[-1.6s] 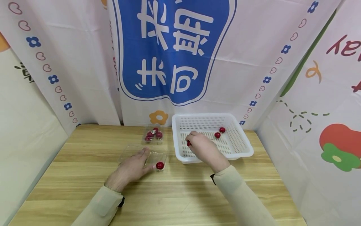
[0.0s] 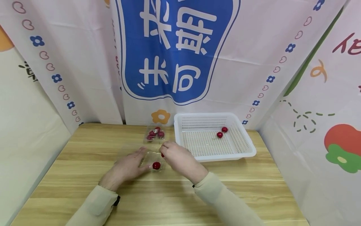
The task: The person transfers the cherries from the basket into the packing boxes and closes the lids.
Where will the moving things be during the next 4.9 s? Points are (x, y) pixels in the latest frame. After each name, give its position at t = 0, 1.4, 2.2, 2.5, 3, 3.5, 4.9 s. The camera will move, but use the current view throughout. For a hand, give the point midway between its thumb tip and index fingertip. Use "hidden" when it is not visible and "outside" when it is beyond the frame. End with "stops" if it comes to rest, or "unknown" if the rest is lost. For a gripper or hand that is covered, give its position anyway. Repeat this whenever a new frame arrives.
red cherry: (163, 154) (150, 159) stops
right hand: (157, 154) (149, 158) (163, 142) (172, 137) (186, 133) (194, 131) (211, 138)

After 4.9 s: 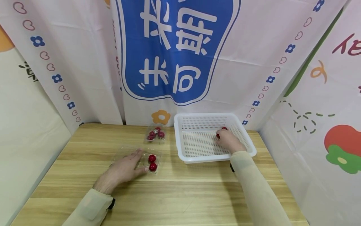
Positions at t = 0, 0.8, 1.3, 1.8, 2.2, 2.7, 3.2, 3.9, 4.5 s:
red cherry: (218, 136) (217, 138) (211, 138) (203, 136) (197, 135) (190, 136) (176, 142) (161, 151) (155, 159)
right hand: (211, 138) (210, 140) (205, 139) (197, 137) (191, 136) (183, 136) (169, 142) (156, 151) (150, 156)

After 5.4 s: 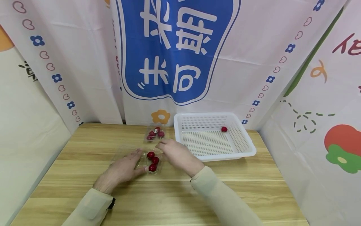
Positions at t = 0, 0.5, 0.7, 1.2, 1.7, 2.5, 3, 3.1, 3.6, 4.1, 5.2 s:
red cherry: (224, 129) (224, 129) (224, 129) (224, 129) hidden hidden (223, 129) (223, 129) (223, 129) (216, 137) (215, 145)
right hand: (154, 151) (167, 141) (174, 138) (192, 134) (205, 133) (216, 134) (216, 138) (217, 139) (216, 140) (215, 147) (209, 147)

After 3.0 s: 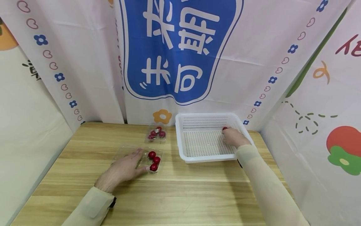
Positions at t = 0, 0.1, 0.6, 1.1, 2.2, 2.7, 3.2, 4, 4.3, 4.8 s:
red cherry: (225, 129) (225, 129) (224, 130) (218, 137) (216, 145) (207, 143) (196, 140) (178, 138) (169, 142) (156, 151)
right hand: (218, 138) (218, 139) (217, 141) (216, 147) (210, 148) (201, 145) (190, 141) (170, 139) (161, 142) (150, 151)

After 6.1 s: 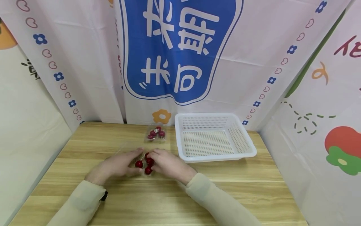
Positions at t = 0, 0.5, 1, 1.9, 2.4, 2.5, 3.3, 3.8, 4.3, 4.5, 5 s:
left hand: (139, 159) (137, 163) (134, 147) (123, 138) (124, 134) (125, 134) (138, 148) (143, 158) (143, 164) stops

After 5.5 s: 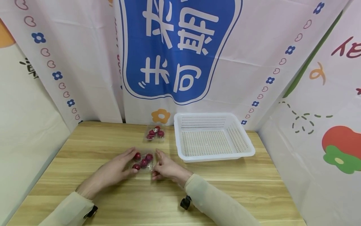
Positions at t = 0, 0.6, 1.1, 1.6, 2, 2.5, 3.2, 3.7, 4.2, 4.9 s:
left hand: (133, 160) (129, 158) (128, 158) (127, 158) (128, 157) (125, 159) (125, 163) (125, 163) stops

